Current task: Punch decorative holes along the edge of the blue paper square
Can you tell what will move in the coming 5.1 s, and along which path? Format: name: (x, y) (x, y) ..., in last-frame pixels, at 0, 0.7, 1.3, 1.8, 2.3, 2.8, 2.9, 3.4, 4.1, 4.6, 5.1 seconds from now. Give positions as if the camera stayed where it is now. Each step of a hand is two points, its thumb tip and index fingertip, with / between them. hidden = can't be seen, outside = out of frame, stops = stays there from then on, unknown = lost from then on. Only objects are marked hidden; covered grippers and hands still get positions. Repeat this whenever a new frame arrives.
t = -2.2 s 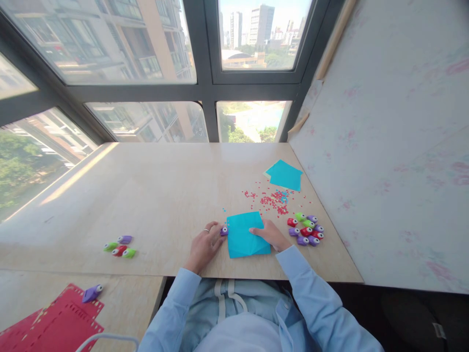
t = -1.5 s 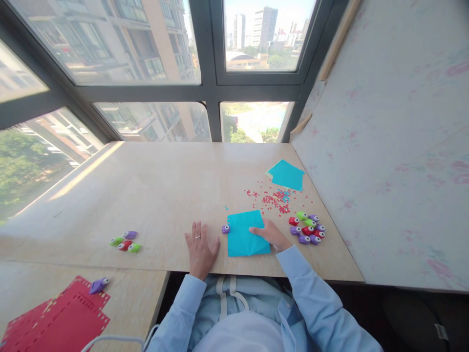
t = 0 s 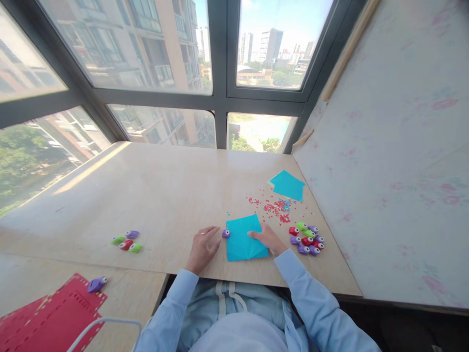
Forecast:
left hand: (218, 239)/(219, 228) (223, 238)/(227, 230) (225, 234)/(228, 230) (225, 235)/(225, 228) (214, 229)/(213, 235) (229, 229)/(218, 238) (229, 229)/(218, 238) (229, 230)/(218, 240) (229, 231)/(223, 240) (230, 231)/(222, 240) (233, 230)/(223, 242)

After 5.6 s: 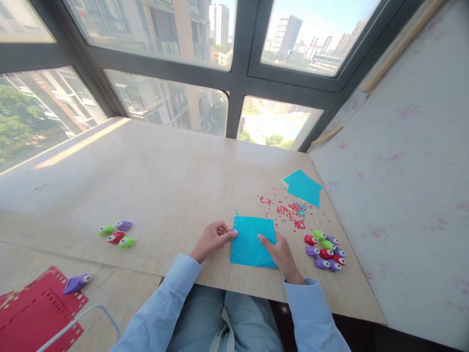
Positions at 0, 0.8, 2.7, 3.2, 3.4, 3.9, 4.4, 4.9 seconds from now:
purple craft punch: (234, 234) (223, 227) hidden hidden hidden (301, 246) stops
green craft punch: (126, 242) (126, 242) (126, 242) (126, 242) (126, 242) (126, 242) (127, 246) (135, 245)
left hand: (237, 232)/(228, 235) (228, 230)/(224, 226) (300, 247)/(298, 246) unknown

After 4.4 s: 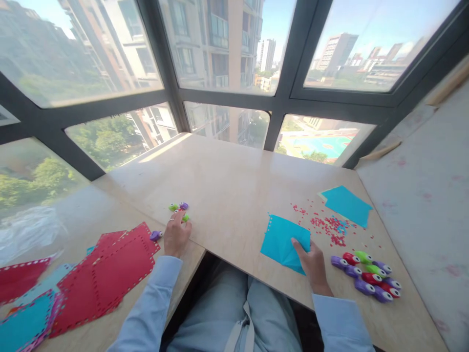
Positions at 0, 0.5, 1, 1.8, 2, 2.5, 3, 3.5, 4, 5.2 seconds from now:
green craft punch: (185, 219) (190, 220) (234, 226) (262, 231) (262, 231) (261, 230) (260, 231) (261, 233) stops
left hand: (187, 221)/(187, 213) (192, 223)/(192, 216) (234, 228)/(236, 224) (261, 232)/(263, 229) (261, 232)/(262, 228) (260, 232)/(261, 228) (258, 232)/(260, 227) (261, 234)/(263, 230) (263, 236)/(264, 231) (267, 232)/(257, 242)

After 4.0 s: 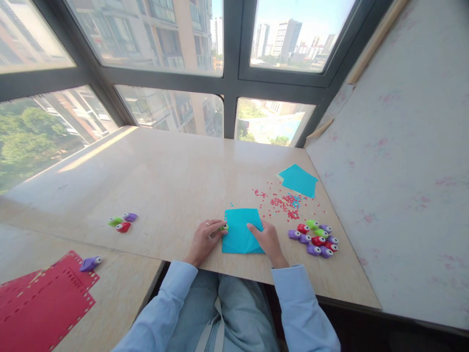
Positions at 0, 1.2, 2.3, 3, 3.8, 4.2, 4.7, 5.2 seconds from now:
left hand: (226, 231)/(228, 224) (229, 226)/(220, 239) (229, 228)/(218, 226) (230, 227)/(217, 225) (233, 226)/(218, 222) (233, 226)/(218, 223) (233, 226)/(217, 223) (231, 221)/(221, 221)

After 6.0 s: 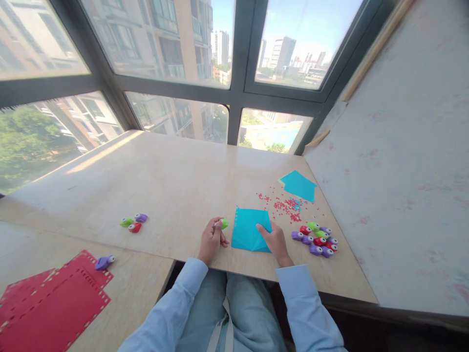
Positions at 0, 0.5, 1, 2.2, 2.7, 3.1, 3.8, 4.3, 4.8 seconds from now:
blue paper square: (251, 230) (251, 230) (252, 231) (251, 236) (249, 236) (249, 236) (250, 239) stops
purple craft punch: (298, 236) (298, 236) (298, 236) (298, 236) (295, 234) (283, 223) (275, 227) (273, 225) (271, 223)
green craft punch: (224, 224) (213, 221) (160, 225) (154, 225) stops
left hand: (222, 221)/(224, 221) (210, 220)/(212, 217) (158, 222)/(159, 220) (239, 224)/(238, 225) (236, 223)/(235, 225) (235, 222)/(234, 224) (237, 224)/(237, 227) stops
right hand: (259, 224)/(261, 228) (258, 224)/(259, 226) (259, 225)/(260, 228) (295, 226)/(295, 219) (293, 236)/(292, 230) (287, 225)/(284, 217) (277, 230)/(273, 225) (272, 229)/(269, 221) (272, 228)/(269, 220)

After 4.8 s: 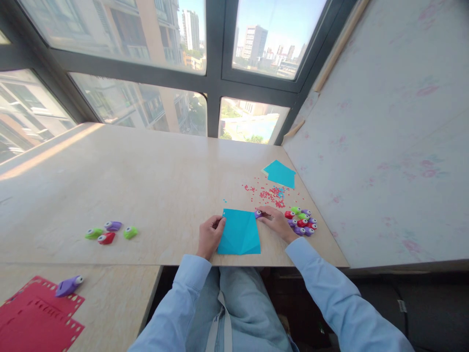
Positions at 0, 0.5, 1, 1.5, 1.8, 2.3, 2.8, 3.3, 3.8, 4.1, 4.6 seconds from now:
purple craft punch: (258, 213) (256, 214) (255, 213) (256, 213) (255, 213) (255, 214) (256, 212) (259, 206) (268, 205) (252, 201) (175, 208)
right hand: (259, 218)/(256, 210) (257, 218)/(254, 211) (258, 214)/(256, 211) (254, 212)/(260, 214) (251, 214)/(259, 211) (253, 217)/(257, 214) (257, 210)/(257, 210) (260, 210)/(261, 206) (267, 209)/(268, 207) (251, 204)/(253, 203) (176, 215)/(177, 212)

